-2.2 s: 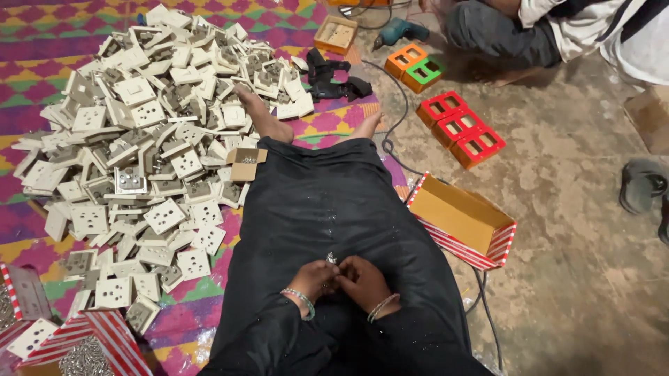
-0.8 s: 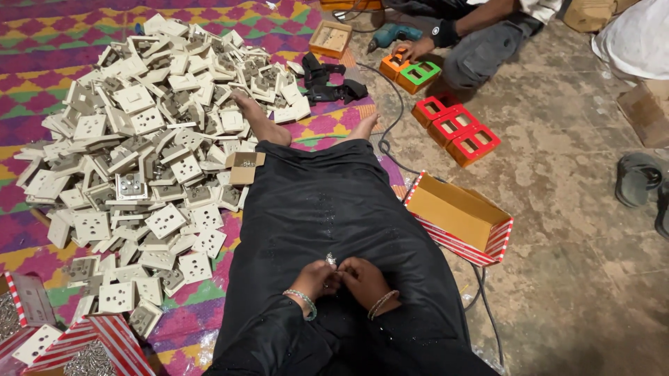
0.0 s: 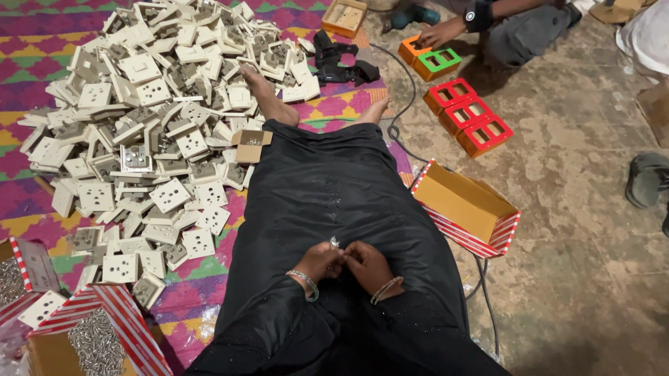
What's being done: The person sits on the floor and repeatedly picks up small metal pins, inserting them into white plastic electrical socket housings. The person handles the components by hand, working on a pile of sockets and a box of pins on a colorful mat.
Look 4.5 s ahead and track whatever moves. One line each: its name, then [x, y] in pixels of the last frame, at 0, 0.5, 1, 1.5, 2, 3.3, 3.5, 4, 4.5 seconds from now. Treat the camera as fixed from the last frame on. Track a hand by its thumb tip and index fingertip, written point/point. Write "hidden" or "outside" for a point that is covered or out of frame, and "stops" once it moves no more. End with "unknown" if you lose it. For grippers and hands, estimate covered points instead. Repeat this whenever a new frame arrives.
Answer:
right hand: [346, 258]/[346, 256] [346, 257]/[347, 256] [344, 259]/[345, 259] [346, 256]/[349, 256] [348, 256]/[349, 258] [339, 273]/[335, 266] [338, 275]/[335, 270] [339, 270]/[338, 267] [346, 261]/[346, 257]

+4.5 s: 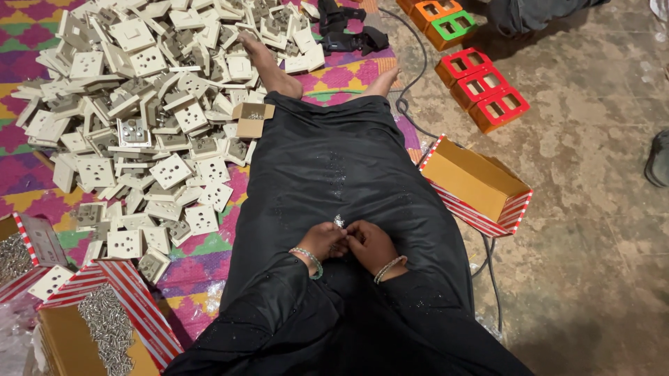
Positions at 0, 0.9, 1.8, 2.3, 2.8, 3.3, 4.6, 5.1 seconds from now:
left hand: [345, 229]/[347, 234] [345, 229]/[346, 232] [344, 224]/[347, 233] [340, 221]/[345, 233] [343, 227]/[344, 228] [330, 215]/[338, 222] [341, 229]/[347, 234] [341, 228]/[347, 236]
right hand: [349, 235]/[349, 231] [351, 233]/[351, 230] [350, 232]/[350, 230] [353, 230]/[354, 228] [352, 234]/[355, 232] [363, 221]/[361, 221] [348, 231]/[348, 230] [348, 232]/[347, 230]

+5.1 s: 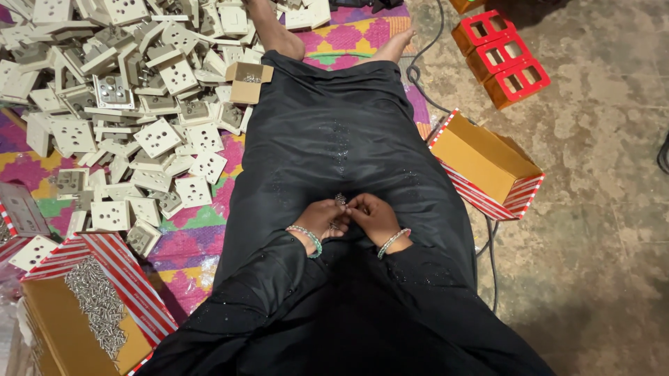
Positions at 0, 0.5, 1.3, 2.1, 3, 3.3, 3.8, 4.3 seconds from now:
left hand: [342, 205]/[348, 213] [340, 208]/[344, 213] [343, 207]/[343, 208] [341, 204]/[344, 209] [340, 204]/[344, 213] [343, 204]/[345, 215] [335, 197]/[338, 208] [320, 184]/[329, 196]

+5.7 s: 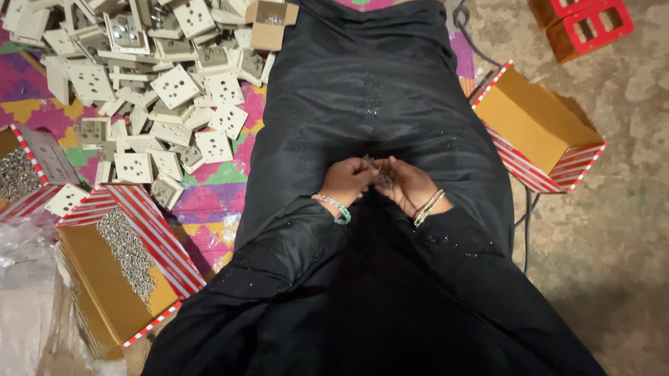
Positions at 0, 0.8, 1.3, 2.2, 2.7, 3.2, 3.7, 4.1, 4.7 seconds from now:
bunch of small metal pins: [369, 163] hidden hidden [382, 183] [385, 174] [387, 169] [388, 162] stops
small handful of loose metal pins: [385, 181] [338, 166] hidden hidden hidden hidden hidden hidden hidden
left hand: [375, 172]/[375, 176] [390, 151]/[389, 153] [398, 147]/[397, 153] [383, 154]/[396, 168] [384, 154]/[397, 166] [389, 159]/[395, 167] [394, 175]/[395, 173] [391, 165]/[392, 172] [391, 163]/[392, 170]
right hand: [392, 160]/[374, 166] [341, 154]/[326, 148] [117, 259]/[117, 244] [383, 192]/[385, 186] [388, 190]/[384, 180] [397, 177]/[396, 170] [403, 174]/[398, 169] stops

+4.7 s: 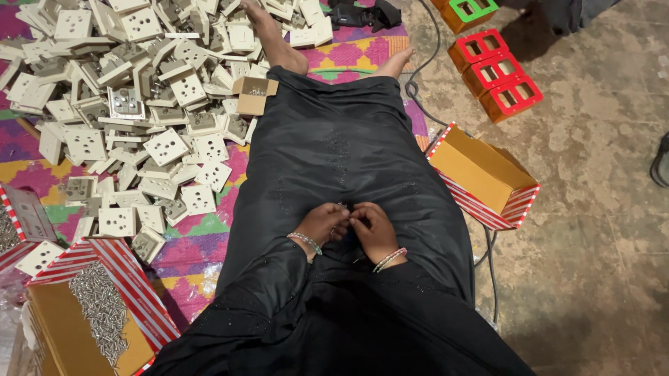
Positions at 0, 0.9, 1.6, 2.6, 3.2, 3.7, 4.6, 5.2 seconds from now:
bunch of small metal pins: [342, 210] [341, 207] [335, 222] [337, 221] [334, 223] [336, 221] [335, 230] [338, 212]
left hand: [344, 210]/[347, 216] [344, 209]/[346, 221] [329, 194]/[344, 208] [334, 197]/[347, 207] [329, 195]/[345, 207] [330, 197]/[345, 206] [338, 209]/[348, 218] [347, 222]/[348, 224]
right hand: [352, 220]/[353, 218] [354, 218]/[355, 216] [369, 215]/[366, 208] [353, 225]/[353, 215] [361, 264]/[361, 259] [355, 227]/[357, 223] [341, 231]/[339, 221] [349, 224]/[347, 222]

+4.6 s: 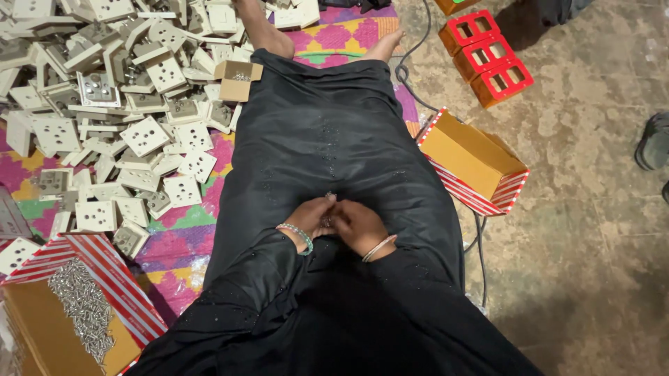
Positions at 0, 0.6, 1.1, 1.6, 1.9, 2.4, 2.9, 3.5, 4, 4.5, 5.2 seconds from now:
bunch of small metal pins: [328, 217] [331, 199] stops
left hand: [331, 196]/[342, 205] [341, 209]/[342, 211] [337, 204]/[340, 211] [338, 204]/[340, 211] [337, 202]/[341, 210] [339, 202]/[342, 211] [336, 196]/[340, 209] [337, 196]/[340, 211] stops
right hand: [335, 218]/[333, 208] [343, 211]/[341, 209] [344, 212]/[344, 210] [343, 212]/[344, 212] [345, 212]/[344, 210] [345, 211]/[345, 210] stops

